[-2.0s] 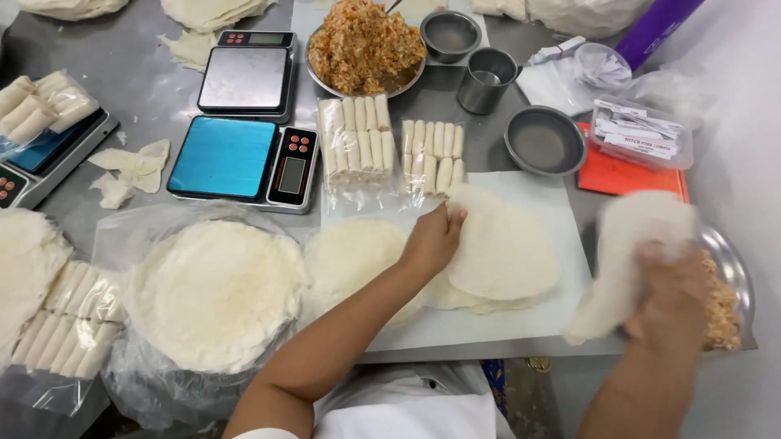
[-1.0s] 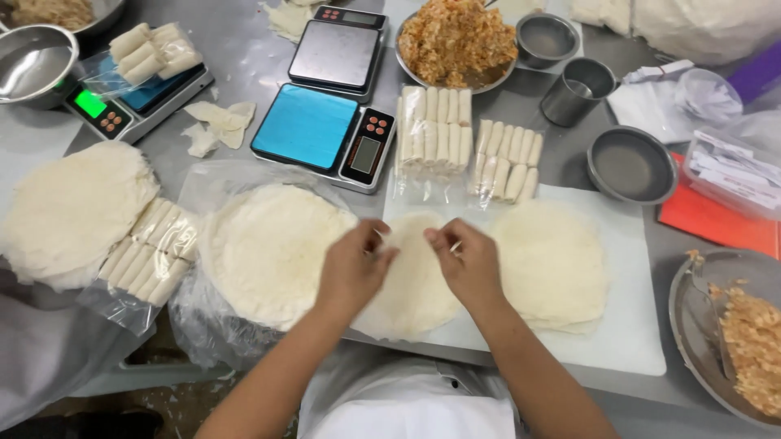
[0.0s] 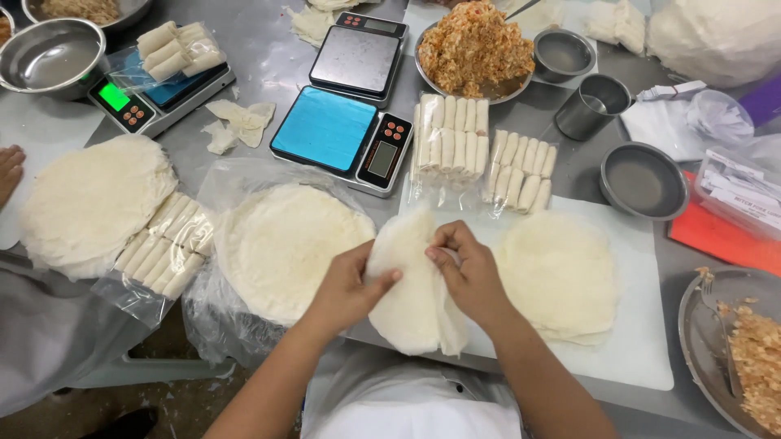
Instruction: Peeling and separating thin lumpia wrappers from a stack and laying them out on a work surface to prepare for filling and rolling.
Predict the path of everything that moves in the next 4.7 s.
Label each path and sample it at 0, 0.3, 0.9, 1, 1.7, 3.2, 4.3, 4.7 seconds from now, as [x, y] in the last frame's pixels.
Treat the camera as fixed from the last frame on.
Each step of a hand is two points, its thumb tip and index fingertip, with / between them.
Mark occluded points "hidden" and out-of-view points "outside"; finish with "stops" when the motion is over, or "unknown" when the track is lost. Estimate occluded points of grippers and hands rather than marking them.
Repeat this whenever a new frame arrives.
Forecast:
thin stack of lumpia wrappers: [409, 283] [409, 285] [425, 285] [425, 276] [417, 269] [401, 252] stops
thin round lumpia wrapper: hidden hidden hidden [489, 288] [548, 295] [508, 266] [610, 271] [557, 278]
left hand: [400, 273]/[399, 258] [386, 295]/[388, 276] [396, 284]/[402, 270] [401, 274]/[411, 250] [379, 265]/[364, 233] [493, 275]/[478, 244] [605, 240]/[603, 241] [580, 210]/[596, 177]
right hand: [427, 249]/[435, 247] [449, 251]/[462, 253] [468, 259]/[469, 252] [492, 250]/[487, 250] [600, 240]/[602, 259] [546, 245]/[556, 233] [583, 271]/[616, 228] [597, 257]/[603, 254]

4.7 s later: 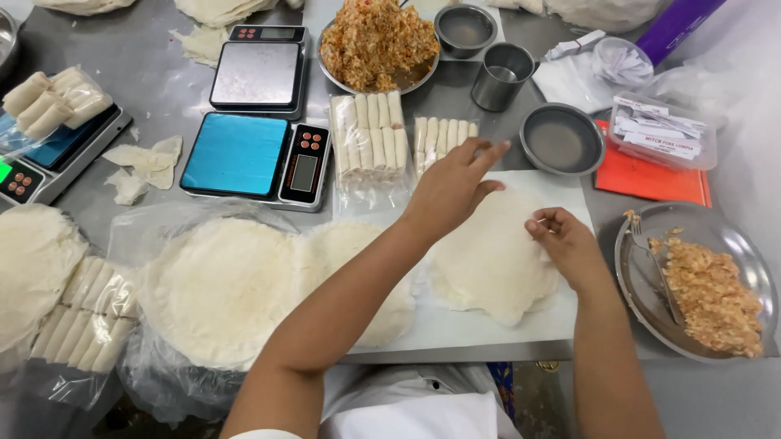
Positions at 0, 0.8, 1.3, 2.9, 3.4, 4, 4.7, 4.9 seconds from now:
thin stack of lumpia wrappers: [348, 259] [356, 270] [381, 277] [370, 296] [381, 276] [355, 250] [349, 251] [348, 251]
left hand: [497, 183]/[504, 148] [385, 326]/[384, 321] [341, 263]/[344, 262] [335, 317]/[324, 285] [307, 264]/[310, 285] [320, 316]/[317, 256] [325, 296]/[321, 282] [322, 295]/[319, 283]
right hand: [530, 222]/[537, 217] [431, 289]/[427, 269] [421, 255]/[420, 231] [359, 282]/[366, 254] [438, 219]/[454, 225] [335, 265]/[331, 247] [322, 317]/[329, 289] [323, 310]/[332, 286]

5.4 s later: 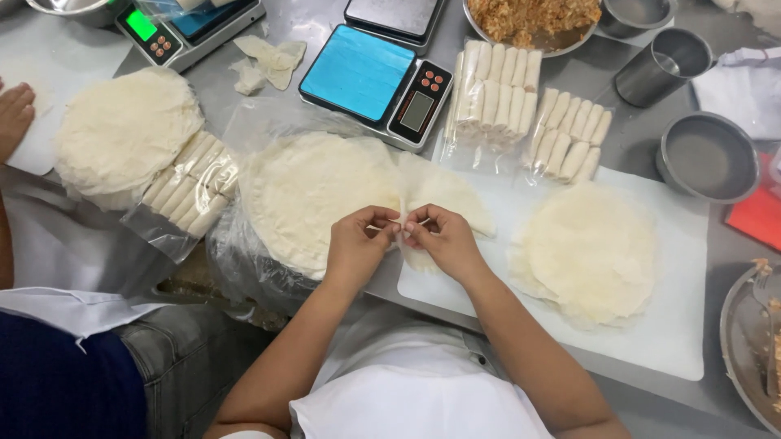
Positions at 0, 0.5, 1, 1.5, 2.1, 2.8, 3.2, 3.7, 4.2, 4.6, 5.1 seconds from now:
thin stack of lumpia wrappers: [430, 205] [429, 204] [426, 206] [424, 218] [414, 221] [443, 175] [422, 223] [441, 263] [445, 261] [439, 273] [432, 275]
left hand: [397, 231]/[398, 218] [392, 225]/[390, 216] [398, 226]/[395, 222] [393, 235]/[396, 234] [380, 249]/[374, 228] [424, 254]/[412, 238] [413, 254]/[413, 247] [410, 248]/[411, 235] [409, 235]/[413, 222] [424, 232]/[415, 232] [436, 236]/[423, 236]
right hand: [407, 225]/[408, 224] [401, 238]/[402, 229] [396, 244]/[402, 231] [409, 233]/[417, 235] [405, 252]/[409, 247] [435, 213]/[463, 187] [436, 215]/[448, 224] [435, 254]/[440, 215] [459, 240]/[446, 224] [452, 247]/[455, 231] [452, 249]/[469, 243]

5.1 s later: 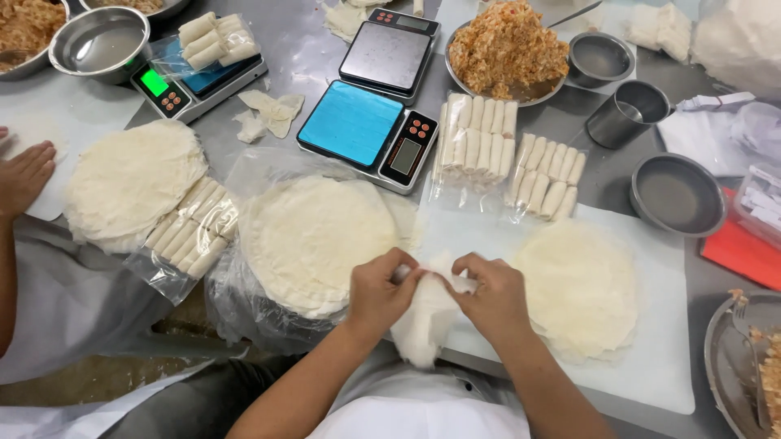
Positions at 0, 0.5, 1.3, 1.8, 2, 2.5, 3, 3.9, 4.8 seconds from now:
thin stack of lumpia wrappers: [425, 311] [410, 280] [404, 259] hidden hidden hidden hidden hidden hidden
thin round lumpia wrapper: hidden [472, 274] [606, 273] [551, 304] [569, 282] stops
thin layered lumpia wrapper: hidden hidden hidden [338, 241] [338, 241] [342, 235] [427, 277] [449, 262] [444, 270]
left hand: [427, 273]/[415, 274] [387, 251]/[386, 261] [397, 249]/[392, 230] [420, 282]/[432, 265] [299, 279]/[334, 256] [335, 290]/[341, 265] [388, 278]/[394, 266] [405, 285]/[401, 278] [400, 293]/[398, 263]
right hand: [443, 285]/[459, 279] [500, 259]/[504, 268] [642, 267]/[648, 238] [608, 282]/[616, 258] [606, 253]/[628, 232] [380, 271]/[379, 262] [433, 243]/[434, 232] [403, 304]/[409, 298] [433, 287]/[445, 280]

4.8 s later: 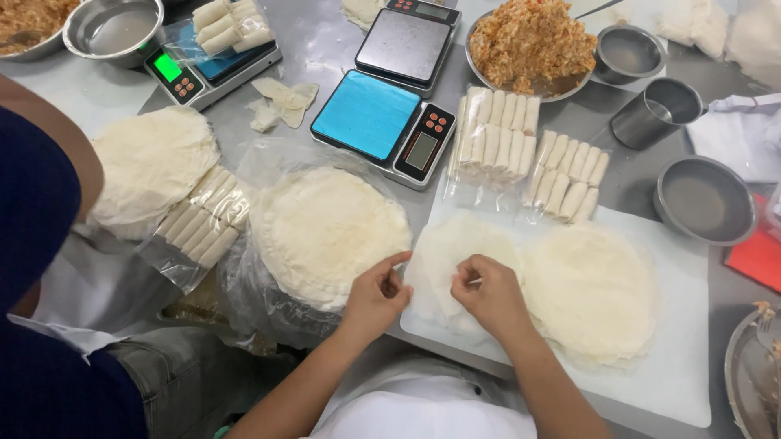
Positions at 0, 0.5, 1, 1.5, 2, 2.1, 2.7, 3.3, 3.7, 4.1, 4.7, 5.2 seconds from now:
thin layered lumpia wrapper: [458, 268] [434, 304] [393, 297] [355, 269] [297, 276] [312, 279] [335, 235] [335, 235] hidden hidden hidden hidden
thin round lumpia wrapper: hidden hidden [491, 305] [497, 284] [617, 290] [600, 271] [507, 278] [593, 291] stops
thick bunch of lumpia wrappers: hidden hidden hidden hidden hidden hidden hidden hidden [328, 228] [333, 225] [460, 168] [440, 263]
left hand: [411, 290]/[410, 259] [394, 295]/[417, 264] [374, 258]/[378, 260] [323, 238]/[321, 245] [294, 227]/[293, 239] [328, 226]/[328, 231] [352, 228]/[361, 214] [270, 262]/[272, 246] [254, 256]/[252, 249] [315, 255]/[287, 226] [279, 261]/[248, 229] [405, 272]/[406, 247]
right hand: [445, 285]/[458, 277] [477, 283]/[460, 258] [516, 258]/[526, 276] [544, 251]/[555, 271] [660, 252]/[649, 248] [631, 281]/[623, 237] [553, 245]/[552, 206] [370, 291]/[363, 254] [339, 247]/[346, 247] [339, 252]/[344, 231] [493, 145]/[496, 155] [479, 257]/[484, 239]

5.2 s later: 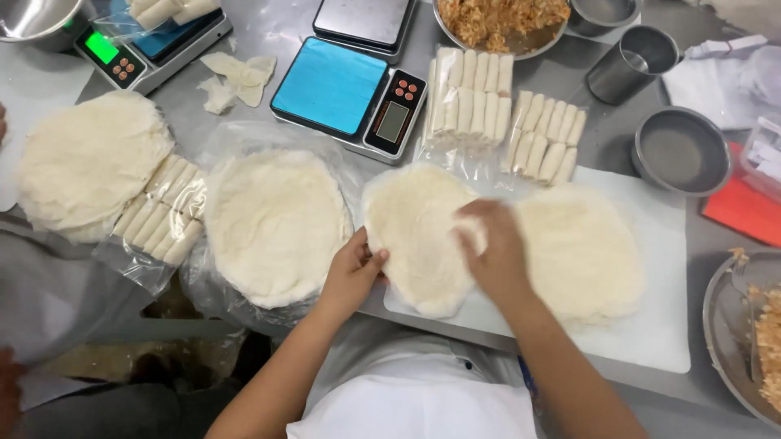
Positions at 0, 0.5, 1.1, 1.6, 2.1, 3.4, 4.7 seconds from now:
thick bunch of lumpia wrappers: [421, 238] [439, 232] [436, 242] [436, 246] [433, 258] [533, 242] [423, 275]
left hand: [385, 249]/[385, 224] [393, 262]/[390, 228] [402, 251]/[396, 223] [397, 245]/[401, 230] [393, 251]/[398, 228] [338, 235]/[352, 206] [383, 265]/[389, 263]
right hand: [459, 228]/[463, 209] [399, 257]/[407, 248] [407, 234]/[410, 239] [411, 240]/[416, 232] [451, 229]/[454, 216] [556, 215]/[559, 204] [426, 256]/[433, 250]

